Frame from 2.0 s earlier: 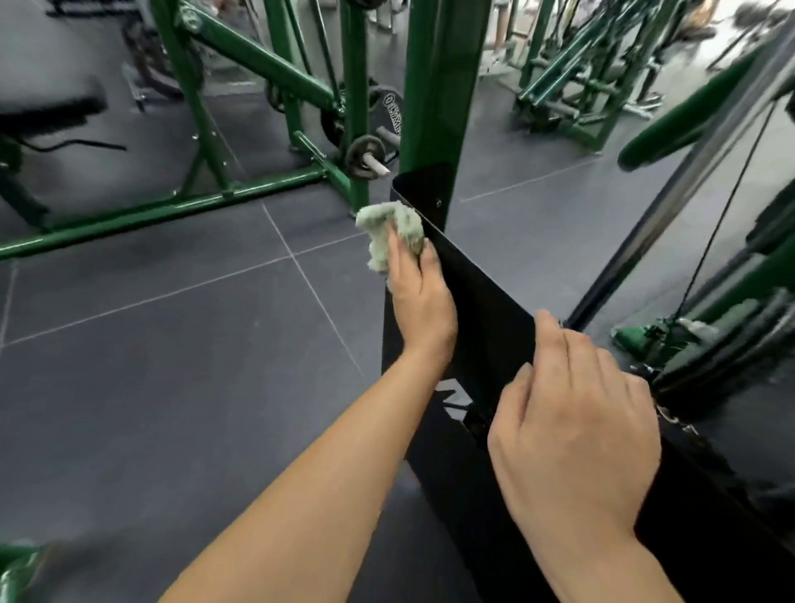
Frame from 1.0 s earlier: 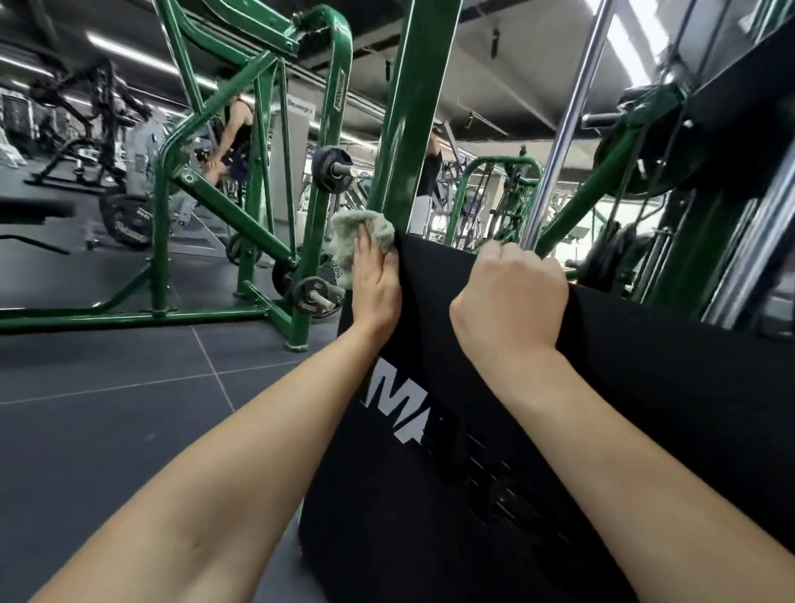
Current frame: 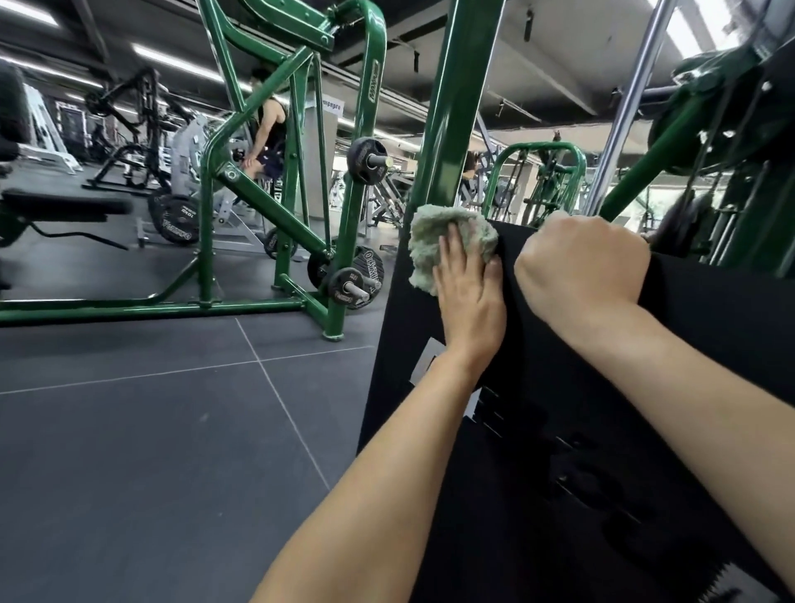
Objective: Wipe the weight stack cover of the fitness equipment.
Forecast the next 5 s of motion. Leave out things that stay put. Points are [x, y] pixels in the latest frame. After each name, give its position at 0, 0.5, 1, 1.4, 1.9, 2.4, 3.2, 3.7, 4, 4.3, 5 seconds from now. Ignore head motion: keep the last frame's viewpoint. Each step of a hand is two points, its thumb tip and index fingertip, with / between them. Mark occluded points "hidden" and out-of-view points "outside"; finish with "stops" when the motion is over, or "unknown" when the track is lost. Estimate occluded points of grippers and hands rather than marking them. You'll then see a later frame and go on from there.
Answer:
light green cleaning cloth: [447, 242] [432, 246] [435, 254] [452, 262] [438, 232] [452, 252] [466, 281] [491, 241] [498, 337] [567, 249] [578, 343]
left hand: [489, 257]/[461, 222] [476, 257]/[447, 226] [481, 265]/[449, 235] [494, 332]/[468, 308] [419, 334]/[409, 287] [426, 335]/[417, 285] [446, 346]/[450, 298] [453, 344]/[459, 292] [459, 341]/[471, 301] [487, 352]/[492, 288] [512, 374]/[528, 308]
right hand: [552, 237]/[558, 253] [555, 241]/[561, 257] [589, 267]/[588, 266] [452, 313]/[428, 292] [450, 264]/[436, 214] [451, 277]/[460, 231] [473, 326]/[462, 279] [501, 280]/[497, 228] [486, 400]/[472, 345] [575, 294]/[579, 242] [596, 414]/[582, 348]

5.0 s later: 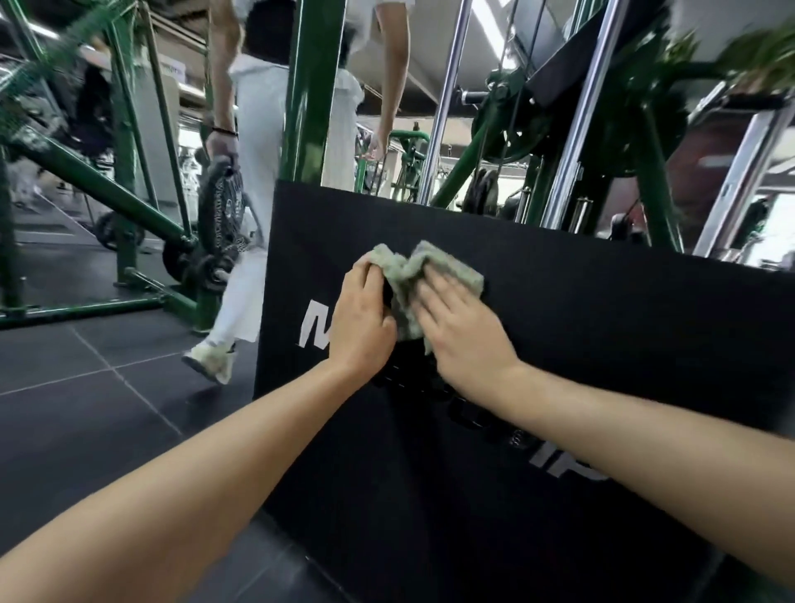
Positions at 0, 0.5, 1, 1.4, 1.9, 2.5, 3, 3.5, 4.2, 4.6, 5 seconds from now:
light green cleaning cloth: [419, 280] [440, 256] [491, 230] [503, 276] [505, 362] [543, 343] [578, 377] [630, 395] [772, 263] [628, 484] [617, 540]
left hand: [377, 312]/[385, 259] [391, 318]/[400, 261] [405, 319]/[417, 255] [427, 304]/[447, 246] [456, 312]/[475, 256] [483, 321]/[508, 261] [532, 325]/[549, 262] [625, 266]/[630, 244] [646, 245]/[652, 261] [640, 270]/[647, 255] [564, 550]/[586, 503]
right hand: [433, 326]/[423, 284] [456, 312]/[445, 263] [505, 274]/[491, 230] [534, 321]/[505, 273] [540, 401]/[509, 360] [582, 384]/[544, 334] [625, 419]/[577, 373] [694, 445]/[640, 398] outside [681, 537]/[630, 484] [634, 602]/[606, 545]

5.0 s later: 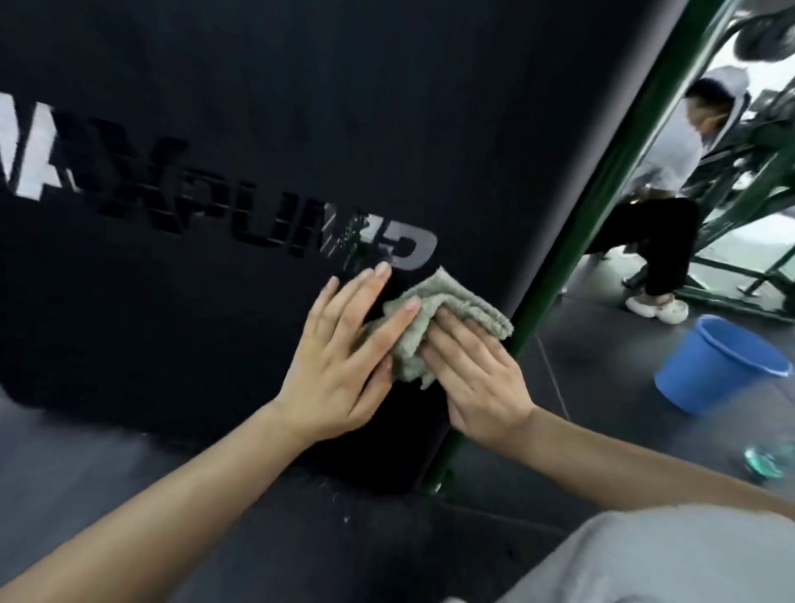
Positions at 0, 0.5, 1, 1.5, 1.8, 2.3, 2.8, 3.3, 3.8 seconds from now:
light green cleaning cloth: [435, 317] [415, 361] [421, 336] [429, 354] [379, 479] [375, 436] [369, 365] [366, 329] [367, 334]
left hand: [385, 341]/[403, 290] [351, 378]/[356, 322] [345, 404]/[353, 346] [320, 441]/[331, 383] [317, 460]/[329, 417] [302, 444]/[312, 401] [290, 400]/[295, 348] [306, 305]/[297, 266] [309, 323]/[308, 279]
right hand: [448, 362]/[425, 325] [433, 390]/[410, 361] [450, 370]/[424, 332] [459, 389]/[434, 352] [415, 505]/[384, 479] [401, 473]/[368, 441] [401, 396]/[364, 361] [397, 359]/[358, 321] [396, 360]/[353, 327]

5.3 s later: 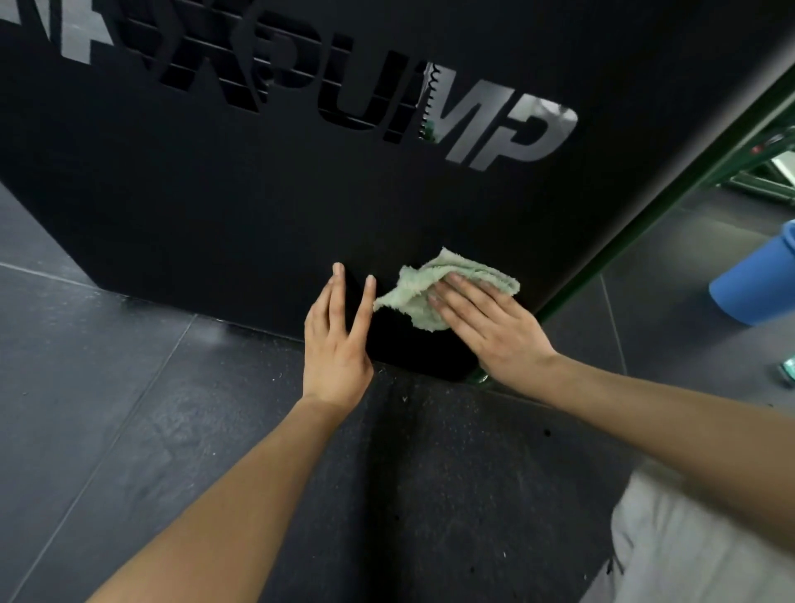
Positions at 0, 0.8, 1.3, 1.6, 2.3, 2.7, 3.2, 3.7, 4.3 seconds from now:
light green cleaning cloth: [440, 287] [438, 226] [444, 204] [381, 339] [375, 346] [388, 207] [364, 319] [348, 303] [343, 280]
left hand: [351, 343]/[362, 279] [352, 316]/[356, 255] [328, 330]/[332, 260] [320, 349]/[325, 277] [323, 358]/[318, 287] [308, 341]/[304, 280] [288, 327]/[282, 265] [283, 317]/[273, 235] [286, 328]/[269, 248]
right hand: [481, 326]/[447, 287] [444, 276]/[438, 223] [456, 252]/[443, 196] [411, 370]/[384, 339] [400, 378]/[377, 349] [405, 261]/[382, 205] [390, 351]/[366, 317] [368, 345]/[345, 307] [354, 324]/[336, 277]

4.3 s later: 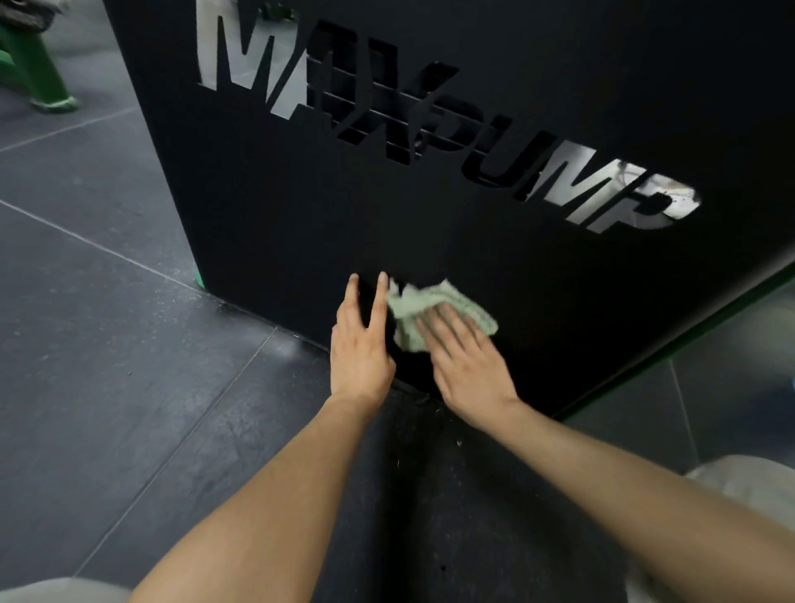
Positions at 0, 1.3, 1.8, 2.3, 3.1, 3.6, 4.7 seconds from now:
light green cleaning cloth: [435, 313] [443, 170] [388, 298] [373, 355] [361, 348] [357, 196] [329, 334]
left hand: [374, 350]/[378, 276] [345, 349]/[339, 277] [327, 360]/[318, 295] [332, 362]/[315, 299] [327, 370]/[316, 310] [316, 340]/[291, 279] [306, 347]/[294, 317]
right hand: [437, 356]/[431, 309] [428, 233]/[440, 170] [398, 337]/[386, 296] [384, 386]/[370, 350] [365, 386]/[351, 353] [358, 253]/[348, 198] [339, 376]/[315, 349]

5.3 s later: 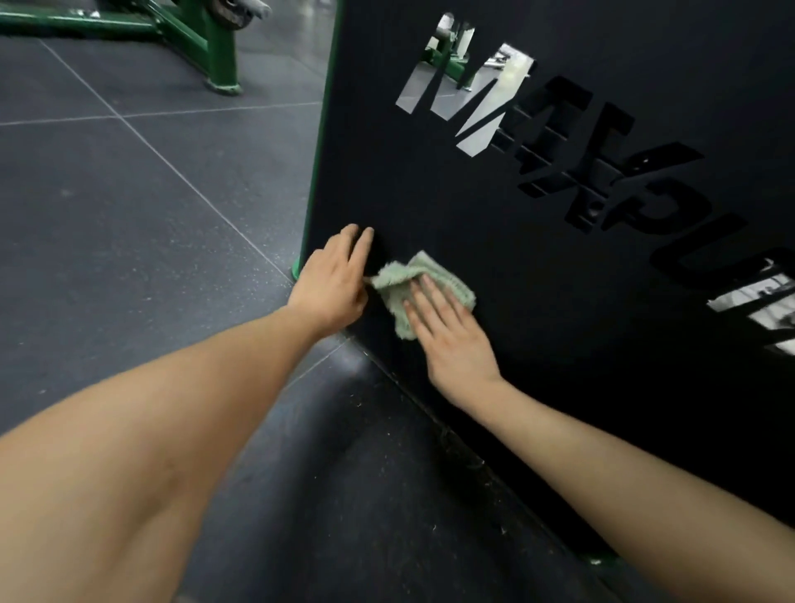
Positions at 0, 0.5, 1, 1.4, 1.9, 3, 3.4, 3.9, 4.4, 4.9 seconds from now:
light green cleaning cloth: [419, 291] [452, 200] [383, 340] [424, 169] [393, 228] [326, 174] [323, 222] [315, 286] [367, 69] outside
left hand: [357, 291]/[356, 233] [342, 304]/[354, 236] [342, 305]/[352, 240] [336, 282]/[346, 221] [322, 275]/[332, 219] [282, 277]/[285, 240] [283, 282]/[288, 252] [272, 287]/[268, 258] [340, 262]/[306, 220] [382, 164]/[343, 116]
right hand: [428, 337]/[412, 291] [458, 252]/[452, 194] [389, 377]/[373, 340] [428, 228]/[415, 172] [401, 274]/[389, 228] [339, 221]/[323, 177] [335, 257]/[322, 223] [316, 321]/[306, 294] [388, 127]/[364, 77] [390, 35]/outside

